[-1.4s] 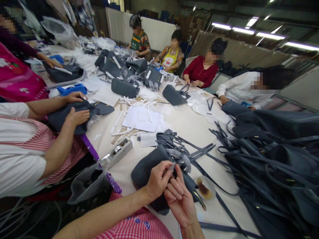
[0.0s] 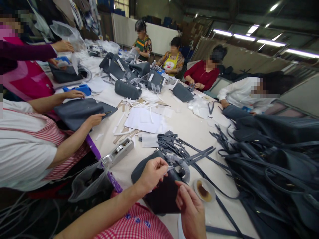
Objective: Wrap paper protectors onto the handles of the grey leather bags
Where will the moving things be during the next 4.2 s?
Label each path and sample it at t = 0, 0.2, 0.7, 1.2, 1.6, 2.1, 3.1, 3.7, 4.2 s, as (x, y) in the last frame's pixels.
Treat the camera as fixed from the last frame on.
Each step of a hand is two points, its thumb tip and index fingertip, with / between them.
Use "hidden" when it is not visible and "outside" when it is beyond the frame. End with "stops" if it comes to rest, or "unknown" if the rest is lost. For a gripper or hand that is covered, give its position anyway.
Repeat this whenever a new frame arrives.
white paper protector: (169, 169) (168, 172) (161, 190) (168, 175) (163, 184) (169, 174) (167, 180) (165, 179) (166, 183)
left hand: (168, 168)/(167, 169) (168, 172)/(169, 175) (172, 177)/(166, 172) (169, 175)/(165, 173) (172, 172)/(163, 165) (171, 170)/(172, 172) (174, 170)/(173, 167) (172, 168)/(172, 169) (174, 169)/(166, 167)
right hand: (179, 188)/(175, 184) (176, 177)/(172, 176) (174, 174)/(171, 171) (177, 172)/(174, 165) (173, 169)/(175, 170) (176, 165)/(178, 168) (177, 165)/(178, 166) (177, 168)/(176, 163) (175, 165)/(174, 163)

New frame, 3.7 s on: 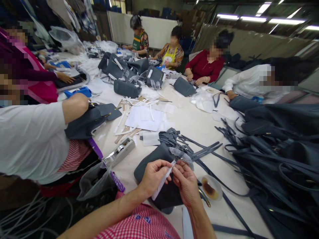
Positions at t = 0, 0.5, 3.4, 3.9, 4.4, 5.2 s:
grey leather bag: (159, 176) (160, 175) (218, 116) stops
grey leather bag with gold clasp: hidden hidden hidden (201, 165) (165, 184) (159, 189)

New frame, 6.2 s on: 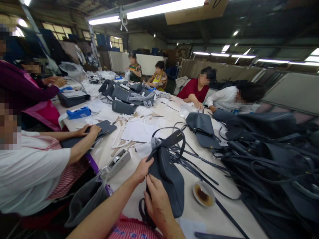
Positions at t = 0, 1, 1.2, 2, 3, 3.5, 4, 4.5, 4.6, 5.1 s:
grey leather bag with gold clasp: (165, 181) (154, 188) (152, 187) (150, 180) (154, 184) (159, 183) (161, 185) (161, 185) (160, 185) (159, 183)
left hand: (156, 158)/(156, 157) (156, 163)/(156, 166) (154, 159)/(154, 159) (160, 198)/(159, 199) (127, 175)/(131, 167) (175, 163)/(177, 159) (189, 203)/(185, 205) (190, 207)/(188, 216) (190, 207)/(188, 216) (190, 205)/(189, 209)
right hand: (149, 194)/(144, 178) (175, 194)/(172, 181) (173, 193)/(166, 172) (164, 185)/(157, 178) (166, 197)/(158, 194) (154, 219)/(149, 219) (162, 218)/(155, 214) (197, 212)/(192, 206) (196, 212)/(192, 212) (198, 211)/(197, 218)

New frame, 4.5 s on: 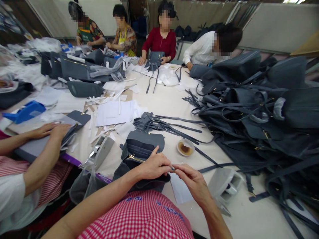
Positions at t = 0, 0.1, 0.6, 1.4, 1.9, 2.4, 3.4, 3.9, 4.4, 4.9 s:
grey leather bag with gold clasp: (141, 161) (141, 161) (140, 159) (140, 160) (139, 160) (138, 155) (136, 165) (137, 162) (139, 161) (140, 158)
left hand: (170, 169)/(169, 177) (170, 169)/(170, 176) (171, 167)/(170, 170) (170, 169)/(171, 172) (168, 167)/(167, 172) (155, 170)/(161, 164) (133, 155)/(138, 153) (132, 153)/(138, 157) (141, 161)/(143, 160) (143, 154)/(144, 154)
right hand: (176, 171)/(172, 167) (175, 171)/(173, 171) (177, 169)/(178, 174) (177, 167)/(178, 174) (185, 189)/(179, 187) (153, 138)/(153, 135) (162, 164)/(154, 171) (143, 164)/(150, 153) (146, 158)/(151, 151) (147, 155)/(152, 149)

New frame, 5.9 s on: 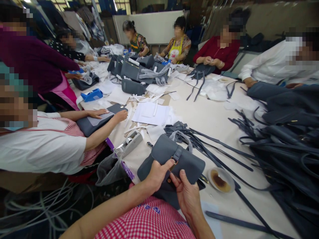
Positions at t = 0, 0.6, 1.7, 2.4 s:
right hand: (182, 169)/(184, 163) (182, 185)/(182, 197) (176, 174)/(182, 181) (180, 176)/(180, 175)

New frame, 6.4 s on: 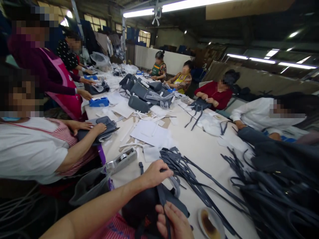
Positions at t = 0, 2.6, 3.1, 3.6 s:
left hand: (171, 172)/(170, 177) (129, 168)/(133, 161) unknown

